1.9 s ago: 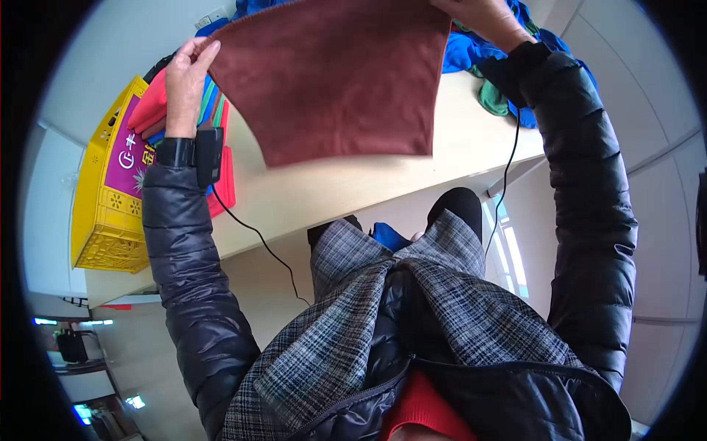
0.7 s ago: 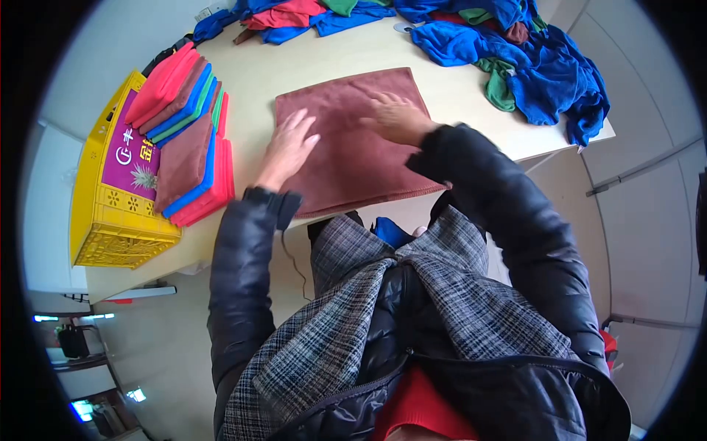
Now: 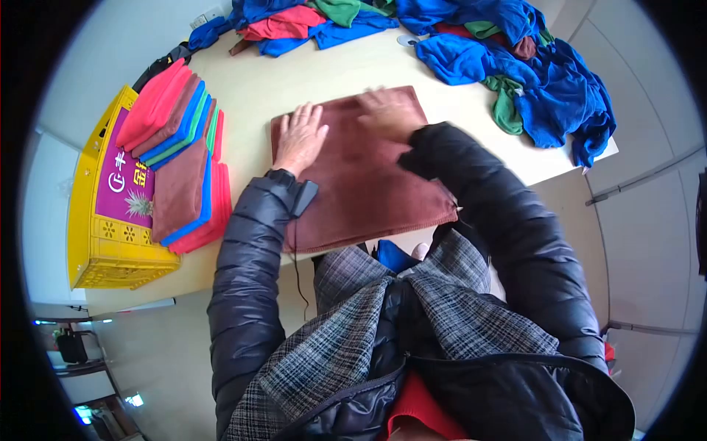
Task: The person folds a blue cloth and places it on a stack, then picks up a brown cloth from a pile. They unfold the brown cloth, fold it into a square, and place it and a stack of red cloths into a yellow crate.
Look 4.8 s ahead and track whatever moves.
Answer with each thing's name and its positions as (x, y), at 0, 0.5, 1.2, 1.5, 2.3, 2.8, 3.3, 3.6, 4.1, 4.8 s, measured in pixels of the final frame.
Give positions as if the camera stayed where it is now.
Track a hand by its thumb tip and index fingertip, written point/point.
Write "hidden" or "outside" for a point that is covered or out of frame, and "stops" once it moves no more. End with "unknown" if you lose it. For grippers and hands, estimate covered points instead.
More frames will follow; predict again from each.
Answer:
brown cloth: (359, 168) (358, 168) (359, 177) (363, 180) (368, 187) (359, 192) (344, 155) (345, 156) (347, 168) (357, 177)
left hand: (325, 127)/(316, 105) (298, 124)/(285, 110) (312, 201)/(295, 177) (308, 207)/(288, 183) (311, 265)/(308, 233) (286, 264)/(285, 257) (272, 149)/(268, 152) (271, 158)/(260, 150) (272, 193)/(256, 176) (325, 188)/(320, 166)
right hand: (360, 120)/(362, 95) (394, 104)/(401, 87) (414, 179)/(418, 152) (442, 176)/(451, 152) (447, 223)/(448, 190) (450, 227)/(441, 213) (400, 116)/(405, 114) (409, 121)/(417, 118) (428, 157)/(431, 145) (329, 195)/(331, 164)

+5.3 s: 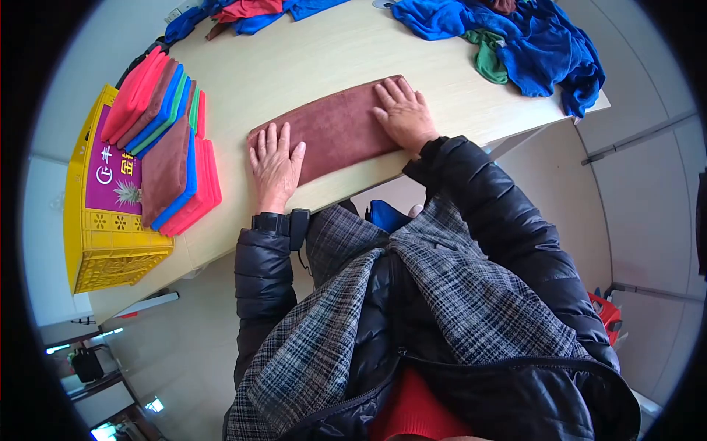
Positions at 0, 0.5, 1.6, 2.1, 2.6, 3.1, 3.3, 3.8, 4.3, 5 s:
brown cloth: (335, 130) (334, 133) (337, 141) (342, 151) (338, 150) (342, 150) (339, 150) (350, 138) (399, 122) (401, 130)
left hand: (301, 146)/(283, 123) (310, 151)/(291, 129) (270, 199)/(261, 182) (316, 164)/(308, 145) (279, 181)/(255, 168) (278, 178)/(265, 180) (273, 178)/(269, 168) (301, 126)/(302, 113) (400, 103)/(397, 102) (386, 124)/(377, 115)
right hand: (374, 110)/(379, 84) (351, 140)/(354, 108) (392, 159)/(389, 128) (335, 167)/(333, 137) (395, 132)/(395, 105) (337, 147)/(339, 115) (331, 148)/(334, 116) (330, 151)/(331, 118) (375, 198)/(369, 172) (385, 200)/(376, 179)

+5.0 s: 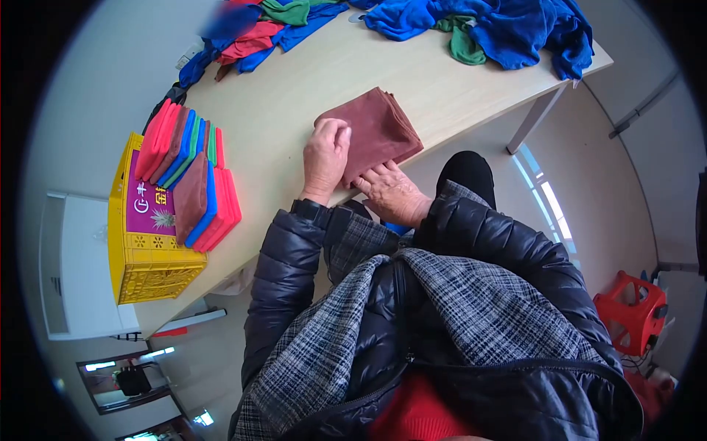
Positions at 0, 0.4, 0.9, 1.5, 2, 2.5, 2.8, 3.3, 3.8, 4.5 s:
brown cloth: (369, 132) (369, 134) (362, 135) (355, 143) (361, 141) (362, 140) (365, 135) (341, 165) (259, 223) (181, 201)
left hand: (350, 130)/(343, 124) (363, 152)/(351, 126) (369, 161)/(343, 126) (345, 136)/(324, 118) (362, 137)/(343, 115) (363, 165)/(342, 137) (363, 173)/(343, 146) (319, 217)/(322, 222) (231, 230)/(238, 217) (169, 215)/(177, 209)
right hand: (369, 200)/(357, 181) (373, 204)/(362, 186) (354, 139)/(351, 114) (358, 131)/(354, 103) (358, 130)/(354, 106) (357, 132)/(354, 108) (350, 153)/(343, 130) (344, 153)/(340, 120) (347, 164)/(337, 143) (353, 163)/(345, 147)

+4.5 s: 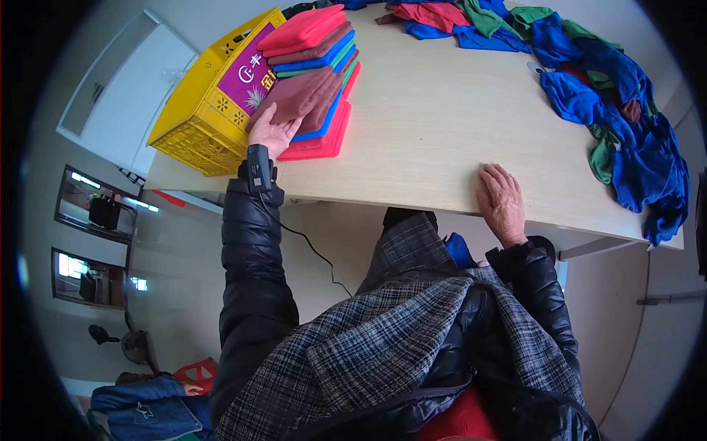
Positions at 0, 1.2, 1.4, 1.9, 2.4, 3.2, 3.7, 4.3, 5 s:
left hand: (274, 103)/(284, 104) (357, 168)/(351, 178) (356, 167)/(350, 176) (351, 165)/(349, 168) (349, 167)/(344, 169) (356, 183)/(350, 184) (296, 173)/(292, 170) (277, 93)/(269, 87) (284, 104)/(293, 109)
right hand: (483, 191)/(485, 172) (503, 184)/(510, 163) (526, 185)/(534, 164) (525, 187)/(532, 164) (557, 205)/(559, 191) (446, 400)/(450, 398) (392, 185)/(394, 197) (342, 87)/(347, 114) (463, 183)/(463, 191)

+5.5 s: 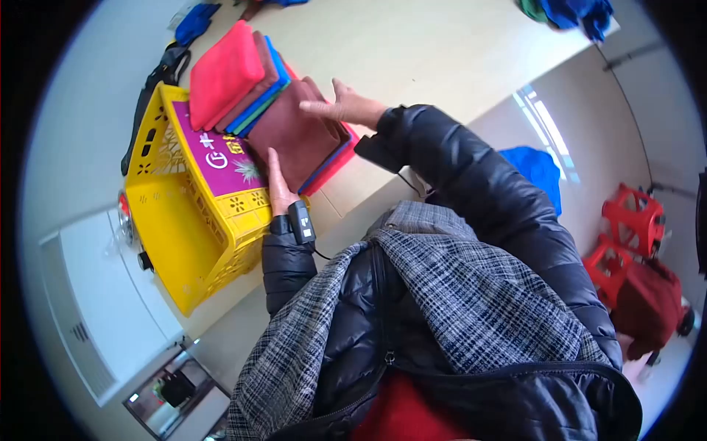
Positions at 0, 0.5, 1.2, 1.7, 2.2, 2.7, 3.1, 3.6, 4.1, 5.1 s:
brown cloth: (292, 132) (299, 135) (230, 94) (117, 198) (161, 176) (182, 175) (178, 180) stops
short stack of folded brown, blue and red cloths: (323, 154) (321, 153) (248, 104) (143, 213) (184, 196) (200, 194) (195, 195) (202, 192) stops
left hand: (268, 149)/(285, 144) (310, 176)/(281, 148) (132, 160)/(168, 122) (108, 241)/(107, 213) (139, 206)/(154, 196) (164, 190)/(173, 188) (170, 181)/(162, 178) (172, 181)/(163, 178) (145, 169)/(138, 166) (206, 74)/(197, 70)
right hand: (307, 108)/(343, 82) (301, 112)/(323, 110) (221, 34)/(248, 62) (100, 194)/(123, 182) (152, 173)/(159, 173) (165, 175)/(175, 178) (161, 178)/(175, 177) (113, 179)/(123, 176) (330, 51)/(327, 64) (280, 64)/(271, 83)

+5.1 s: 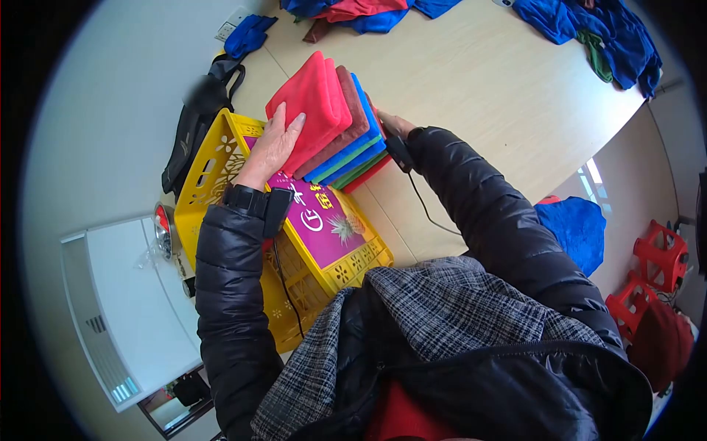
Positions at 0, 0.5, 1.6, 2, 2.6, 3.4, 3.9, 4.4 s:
tall red-topped stack of folded cloths: (328, 123) (345, 125) (174, 265) (190, 234) (240, 175) (246, 169) (252, 162) (229, 191)
left hand: (302, 117)/(280, 104) (336, 128)/(309, 103) (162, 311)/(140, 294) (191, 239)/(171, 225) (223, 203)/(204, 190) (227, 203)/(208, 193) (243, 170)/(231, 151) (238, 188)/(231, 170)
right hand: (370, 107)/(357, 126) (394, 128)/(381, 127) (188, 211)/(193, 207) unknown

